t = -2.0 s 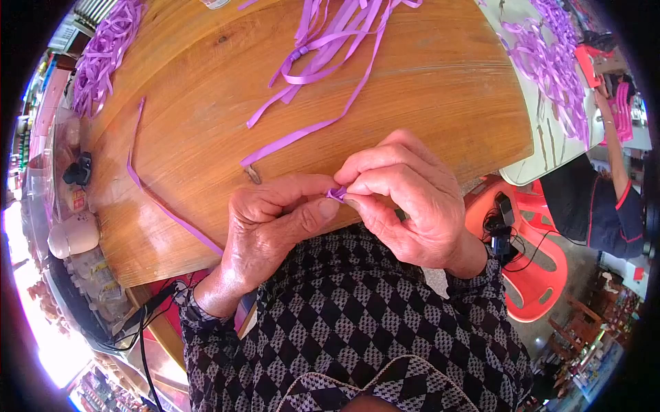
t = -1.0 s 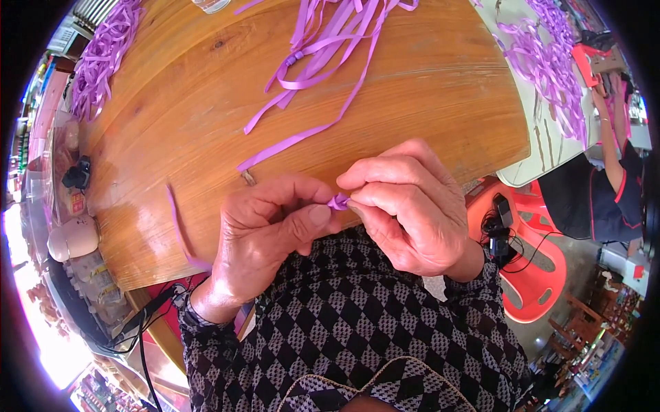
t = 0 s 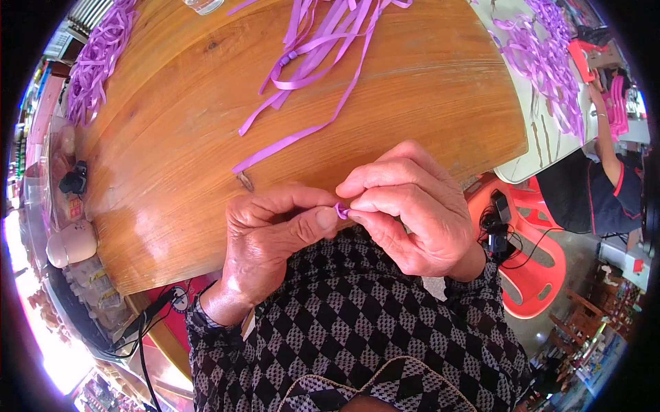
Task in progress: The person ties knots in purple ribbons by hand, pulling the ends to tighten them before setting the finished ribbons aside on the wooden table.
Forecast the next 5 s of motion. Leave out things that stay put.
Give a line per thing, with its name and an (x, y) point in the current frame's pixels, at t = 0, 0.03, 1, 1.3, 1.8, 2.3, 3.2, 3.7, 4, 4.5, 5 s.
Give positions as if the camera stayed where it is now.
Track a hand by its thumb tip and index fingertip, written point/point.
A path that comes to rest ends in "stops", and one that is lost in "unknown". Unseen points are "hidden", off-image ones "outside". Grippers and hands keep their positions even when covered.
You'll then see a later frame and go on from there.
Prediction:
purple ribbon with clasp: (341, 211) (342, 211) (359, 219) (340, 222) (353, 220) (348, 221) (351, 219) (353, 219) (360, 214) (351, 230) (353, 253)
left hand: (329, 210)/(336, 201) (329, 212)/(336, 203) (333, 215)/(331, 219) (338, 225)/(335, 222) (347, 223)/(353, 210) (340, 223)/(337, 222) (344, 220)/(351, 224) (344, 213)/(345, 210) (348, 212)/(349, 214) (336, 231)/(333, 229) (340, 248)/(337, 244)
right hand: (359, 205)/(363, 199) (359, 205)/(363, 199) (348, 226)/(359, 209) (354, 224)/(364, 211) (355, 233)/(350, 202) (361, 218)/(357, 189) (365, 217)/(369, 210) (369, 214)/(371, 211) (353, 224)/(355, 196) (363, 246)/(372, 226) (365, 257)/(369, 249)

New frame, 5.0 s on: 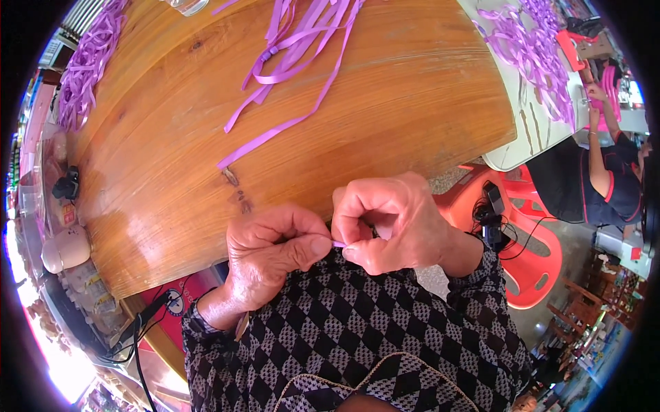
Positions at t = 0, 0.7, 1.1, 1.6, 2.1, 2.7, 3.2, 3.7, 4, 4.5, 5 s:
purple ribbon with clasp: (338, 244) (301, 188) (294, 206) (295, 208) (314, 124) (273, 119) (260, 93) (263, 130) (257, 131) (262, 130) (255, 133)
left hand: (324, 239)/(322, 236) (259, 238)/(253, 224) (260, 213)/(269, 214) (288, 204)/(296, 210) (130, 197)/(132, 226) (87, 215)/(91, 223) (73, 209)/(76, 201) (94, 201)/(97, 179) (180, 173)/(184, 161) (275, 173)/(274, 148) (284, 175)/(275, 166)
right hand: (351, 248)/(355, 238) (464, 97)/(462, 77) (299, 226)/(287, 195) (301, 210)/(299, 197) (473, 99)/(471, 89) (516, 85)/(512, 84) (521, 74)/(508, 61) (487, 81)/(470, 61) (345, 134)/(325, 108) (298, 170)/(280, 146) (288, 189)/(270, 159)

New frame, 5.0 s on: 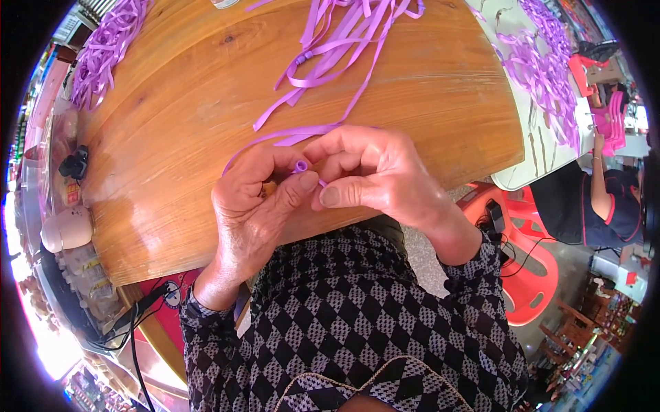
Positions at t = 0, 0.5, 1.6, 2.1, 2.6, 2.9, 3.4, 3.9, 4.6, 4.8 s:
purple ribbon with clasp: (289, 133) (315, 129) (288, 124) (249, 154) (280, 147) (305, 188) (335, 195) (330, 193) (327, 197) (309, 194)
left hand: (313, 177)/(304, 168) (236, 161)/(242, 151) (94, 196)/(96, 192) (96, 188)/(96, 182) (95, 184)/(97, 180) (87, 197)/(92, 193) (317, 210)/(315, 197) (329, 223)/(328, 199) (321, 219)/(320, 195) (319, 220)/(322, 195)
right hand: (319, 191)/(301, 160) (408, 123)/(397, 121) (536, 114)/(529, 98) (538, 114)/(538, 128) (531, 115)/(527, 127) (519, 121)/(511, 130) (369, 196)/(370, 195) (344, 217)/(353, 214) (338, 210)/(340, 200) (337, 213)/(343, 203)

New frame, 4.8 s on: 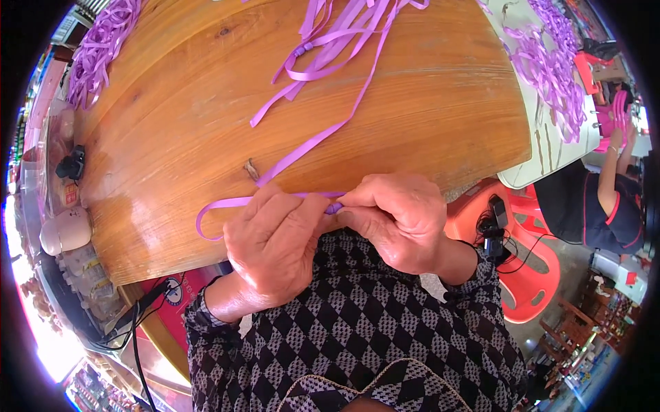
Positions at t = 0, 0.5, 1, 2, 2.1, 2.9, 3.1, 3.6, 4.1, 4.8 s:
purple ribbon with clasp: (309, 195) (295, 190) (295, 188) (325, 191) (325, 190) (328, 191) (331, 197) (328, 200) (313, 184) (328, 203)
left hand: (320, 221)/(323, 197) (325, 218)/(317, 200) (344, 227)/(344, 213) (326, 209)/(321, 195) (325, 208)/(319, 194) (303, 198)/(313, 182) (324, 204)/(326, 188) (321, 204)/(321, 190) (324, 207)/(324, 200) (331, 210)/(322, 197)
right hand: (338, 214)/(345, 205) (335, 219)/(340, 212) (345, 188)/(343, 191) (343, 210)/(346, 202) (342, 211)/(345, 204) (347, 198)/(356, 178) (343, 204)/(350, 187) (331, 213)/(342, 191) (338, 211)/(345, 199) (337, 219)/(346, 192)

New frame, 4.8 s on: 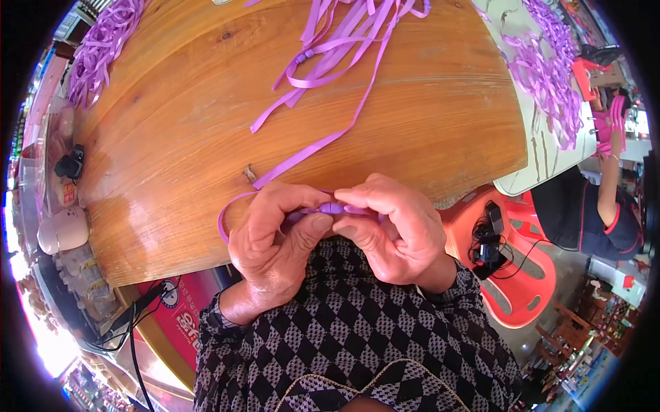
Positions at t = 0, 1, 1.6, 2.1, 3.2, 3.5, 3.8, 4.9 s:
purple ribbon with clasp: (328, 208) (312, 190) (299, 193) (333, 205) hidden hidden hidden hidden
purple ribbon with clasp: (369, 88) (369, 88) (369, 88) (369, 88) (384, 62) (370, 115) (366, 102) (358, 139)
left hand: (330, 215)/(322, 202) (325, 219)/(322, 210) (332, 233)/(330, 221) (343, 233)/(343, 206) (309, 216)/(312, 198) (286, 177)/(310, 171) (270, 189)/(296, 178) (345, 225)/(347, 193)
right hand: (337, 225)/(347, 198) (337, 225)/(350, 211) (339, 228)/(339, 223) (361, 207)/(366, 190) (353, 127)/(350, 125) (327, 224)/(322, 213) (337, 172)/(328, 153) (330, 197)/(338, 182)

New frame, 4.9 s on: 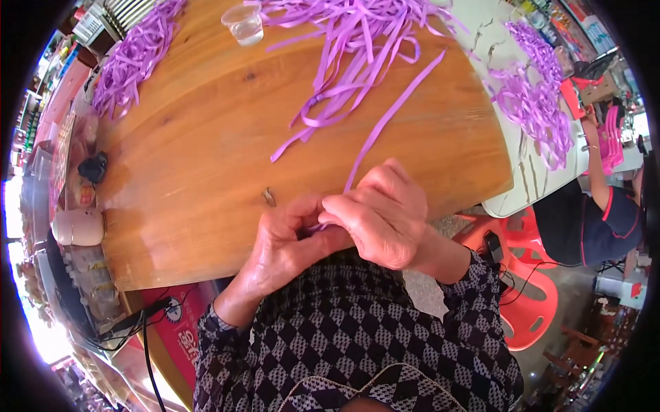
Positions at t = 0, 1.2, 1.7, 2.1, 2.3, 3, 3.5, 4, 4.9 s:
purple ribbon with clasp: (356, 170) (367, 164) (368, 174) (376, 162) (377, 157) (324, 192) (333, 186) stops
left hand: (344, 239)/(347, 213) (320, 214)/(326, 220) (319, 198)/(326, 208) (312, 198)/(331, 190) (300, 196)/(316, 189) (295, 211)/(278, 176) (331, 226)/(329, 203) (327, 217)/(323, 180) (331, 223)/(331, 218)
right hand: (333, 215)/(339, 201) (336, 211)/(344, 189) (337, 216)/(342, 203) (343, 211)/(349, 205) (355, 202)/(361, 198) (348, 215)/(354, 213) (357, 224)/(357, 213) (355, 221)/(358, 210) (353, 216)/(358, 209)

